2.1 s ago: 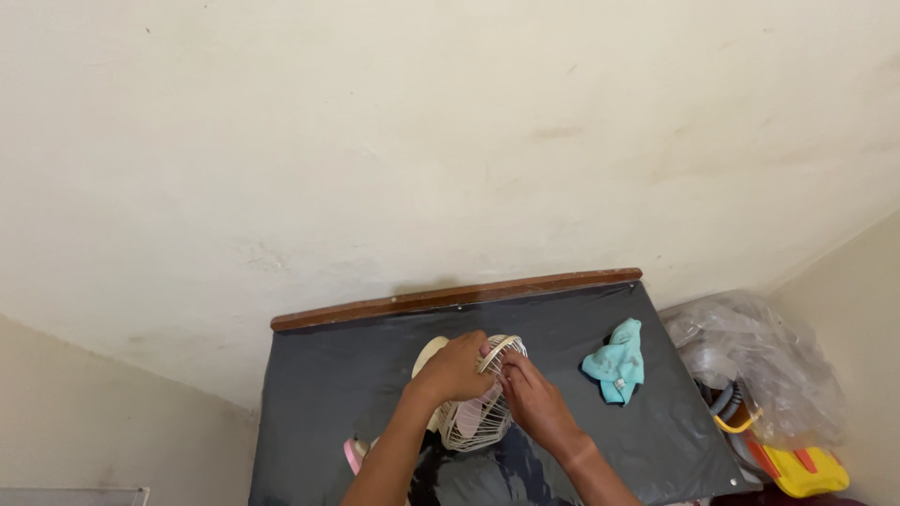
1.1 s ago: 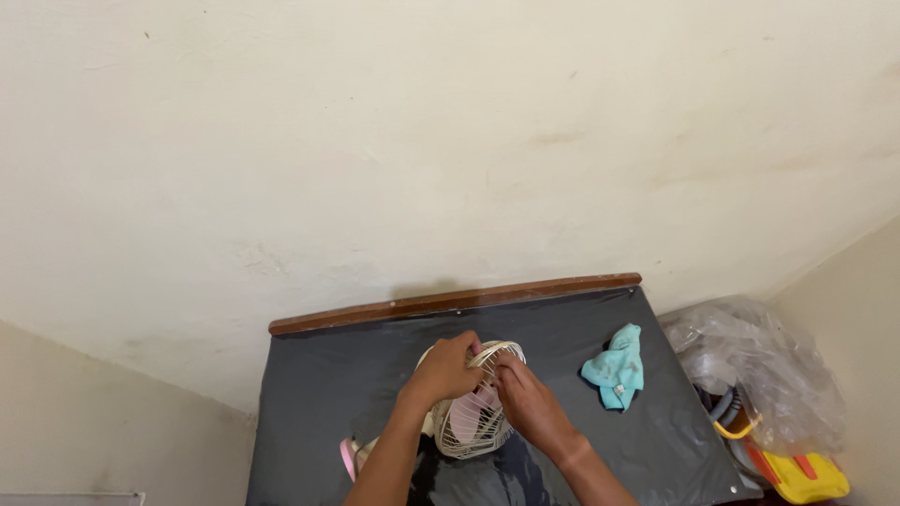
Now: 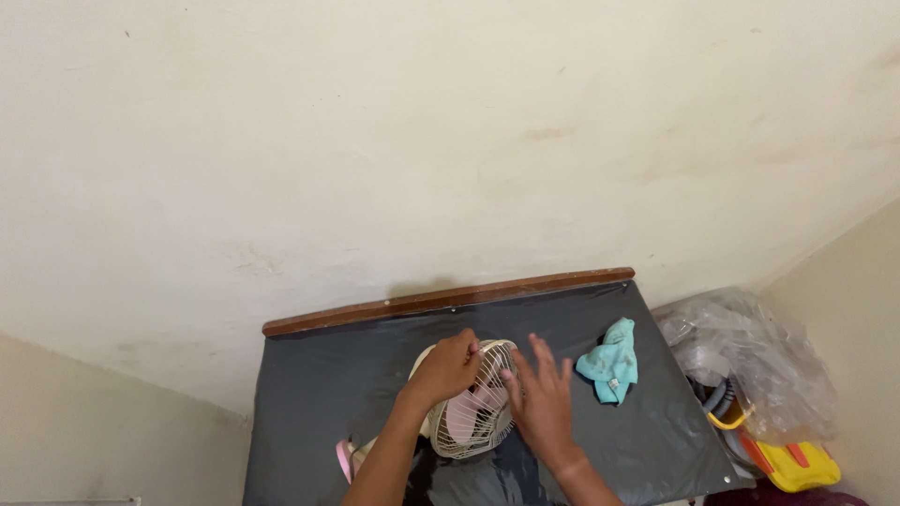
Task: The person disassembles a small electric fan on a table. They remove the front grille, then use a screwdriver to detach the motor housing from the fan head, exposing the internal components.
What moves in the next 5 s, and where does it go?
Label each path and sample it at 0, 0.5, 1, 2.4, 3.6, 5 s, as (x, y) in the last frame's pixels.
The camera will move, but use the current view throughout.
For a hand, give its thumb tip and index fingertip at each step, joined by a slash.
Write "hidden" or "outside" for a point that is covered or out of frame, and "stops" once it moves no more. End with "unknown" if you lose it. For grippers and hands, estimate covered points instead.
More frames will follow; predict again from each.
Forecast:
round white wire front grille: (481, 403) (481, 402) (482, 411) (489, 413) (499, 411) (505, 426)
left hand: (479, 352)/(469, 354) (493, 353)/(475, 350) (500, 352)/(494, 351) (495, 348)/(497, 350) (489, 492)/(500, 392) (489, 457)/(506, 405)
right hand: (505, 374)/(513, 351) (512, 374)/(509, 361) (489, 391)/(509, 363) (516, 384)/(515, 373) (519, 377)/(519, 370) (511, 480)/(512, 400)

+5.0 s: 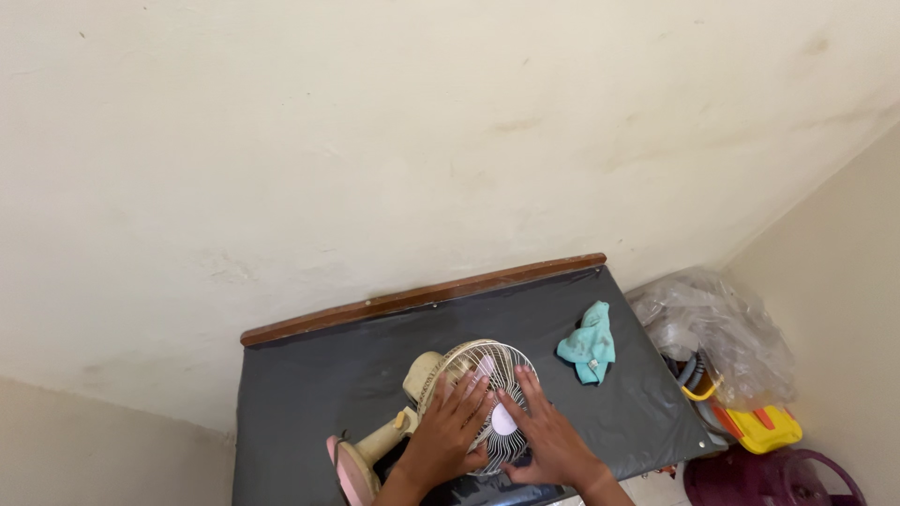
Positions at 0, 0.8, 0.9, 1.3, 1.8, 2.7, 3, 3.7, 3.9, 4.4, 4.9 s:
small cream and pink electric fan: (419, 410) (424, 409) (424, 409) (424, 409) (424, 409) (424, 409) (424, 409) (424, 409) (424, 409) (456, 409) (452, 411)
round white wire front grille: (492, 413) (550, 396) (561, 394) (591, 396) stops
left hand: (479, 445)/(492, 393) (526, 413)/(532, 368) (535, 407)/(539, 359) (562, 400)/(565, 347) (561, 394)/(569, 341) (535, 382)/(547, 343) (521, 379)/(532, 339) (507, 387)/(510, 345) (497, 388)/(498, 343) (457, 379)/(454, 340) (443, 384)/(439, 348)
right hand: (503, 466)/(497, 388) (546, 445)/(565, 373) (555, 442)/(577, 372) (578, 443)/(603, 376) (579, 436)/(606, 374) (558, 414)/(579, 371) (539, 412)/(559, 369) (512, 406)/(531, 363) (506, 405)/(522, 363) (486, 417)/(489, 379) (476, 418)/(475, 383)

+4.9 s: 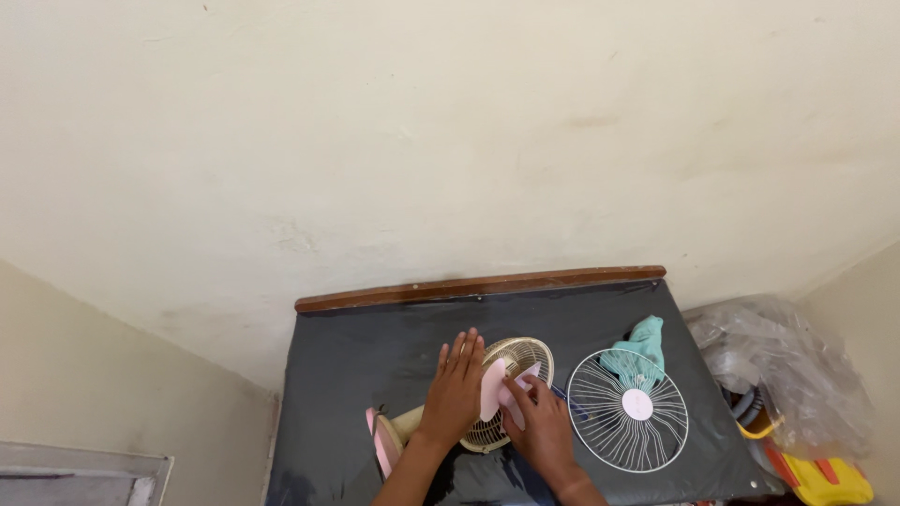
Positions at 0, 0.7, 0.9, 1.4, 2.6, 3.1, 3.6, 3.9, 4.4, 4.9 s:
right hand: (505, 414)/(508, 379) (496, 393)/(513, 399) (495, 396)/(520, 389) (502, 419)/(499, 381) (494, 413)/(501, 388) (498, 412)/(494, 385) (496, 415)/(490, 387) (500, 414)/(493, 393) stops

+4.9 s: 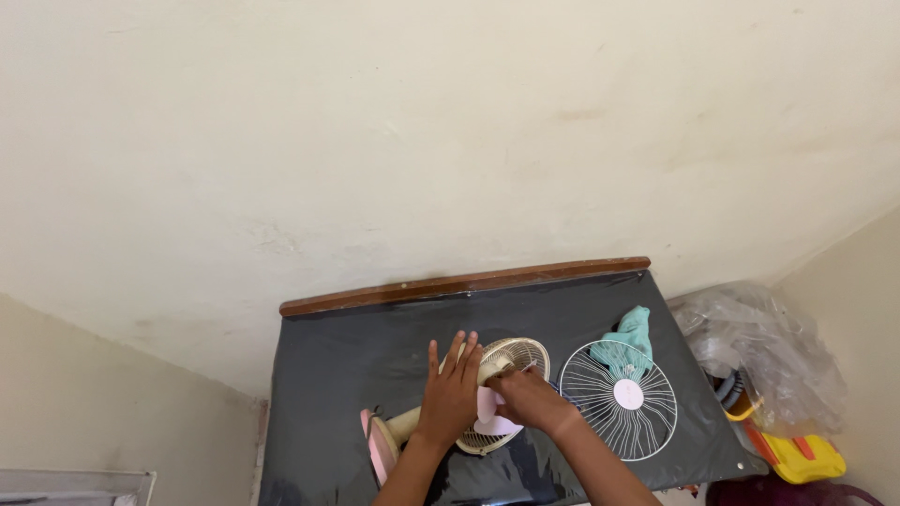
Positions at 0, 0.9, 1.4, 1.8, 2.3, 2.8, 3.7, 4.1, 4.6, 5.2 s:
small cream and pink electric fan: (477, 399) (474, 389) (461, 356) (455, 344) (462, 335) (459, 332) (428, 348) (419, 359) (410, 365) (413, 367)
left hand: (470, 382)/(476, 348) (474, 372)/(476, 345) (477, 371)/(480, 340) (479, 367)/(480, 340) (482, 368)/(488, 349) (474, 371)/(473, 356) (426, 372)/(412, 368) (411, 395)/(403, 399) (399, 402)/(388, 389) (407, 407)/(416, 373)
right hand: (494, 412)/(490, 391) (496, 405)/(489, 380) (510, 367)/(497, 349) (511, 355)/(497, 342) (524, 349)/(507, 335) (518, 348)/(505, 335) (451, 337)/(472, 320) (430, 342)/(448, 332) (422, 355)/(437, 347) (426, 367)/(436, 350)

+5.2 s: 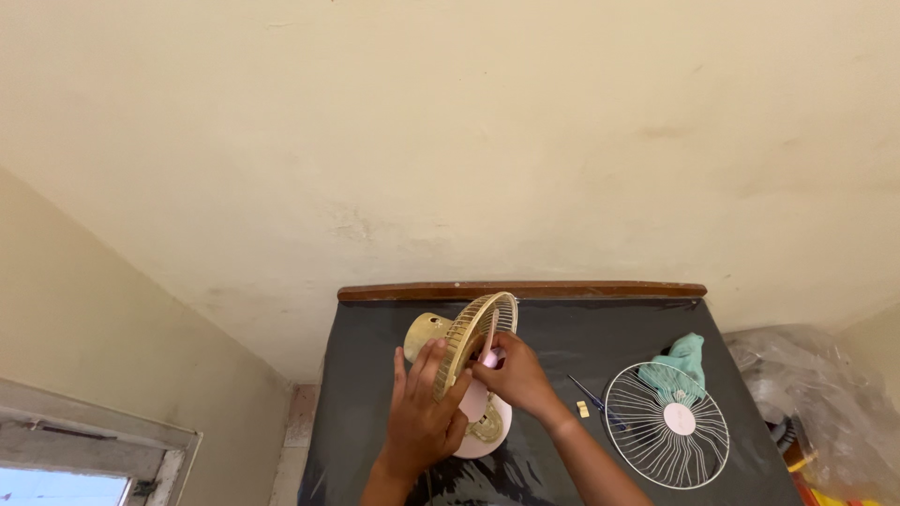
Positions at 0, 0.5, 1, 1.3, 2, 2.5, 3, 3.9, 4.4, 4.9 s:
left hand: (453, 403)/(467, 369) (457, 366)/(446, 314) (459, 360)/(454, 308) (449, 365)/(446, 305) (450, 368)/(446, 304) (458, 365)/(456, 300) stops

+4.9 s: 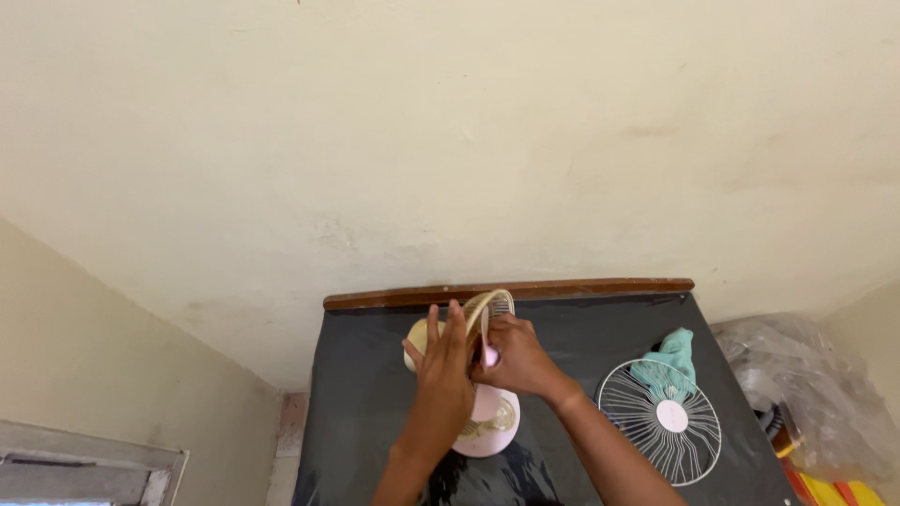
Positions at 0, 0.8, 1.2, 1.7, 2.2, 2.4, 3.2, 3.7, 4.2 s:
small cream and pink electric fan: (468, 361) (470, 353) (480, 348) (474, 353) (466, 366) (465, 370) (475, 379) (476, 378) (484, 371)
blue-handled screwdriver: (597, 406) (597, 406) (597, 406) (588, 385) (591, 377) (589, 355) (528, 431) (519, 447) (551, 407)
left hand: (456, 366)/(456, 305) (455, 337)/(444, 286) (466, 336)/(475, 290) (506, 344)/(494, 285) (528, 373)/(512, 311) (531, 382)/(518, 321) (474, 416)/(424, 347) (449, 413)/(434, 344) (459, 406)/(431, 336)
right hand: (474, 374)/(478, 353) (498, 353)/(510, 302) (542, 399)/(547, 366) (588, 402)/(585, 391) (579, 379)/(581, 370) (581, 365)/(583, 356) (495, 469)/(521, 406) (491, 439)/(504, 438) (528, 397)/(526, 387)

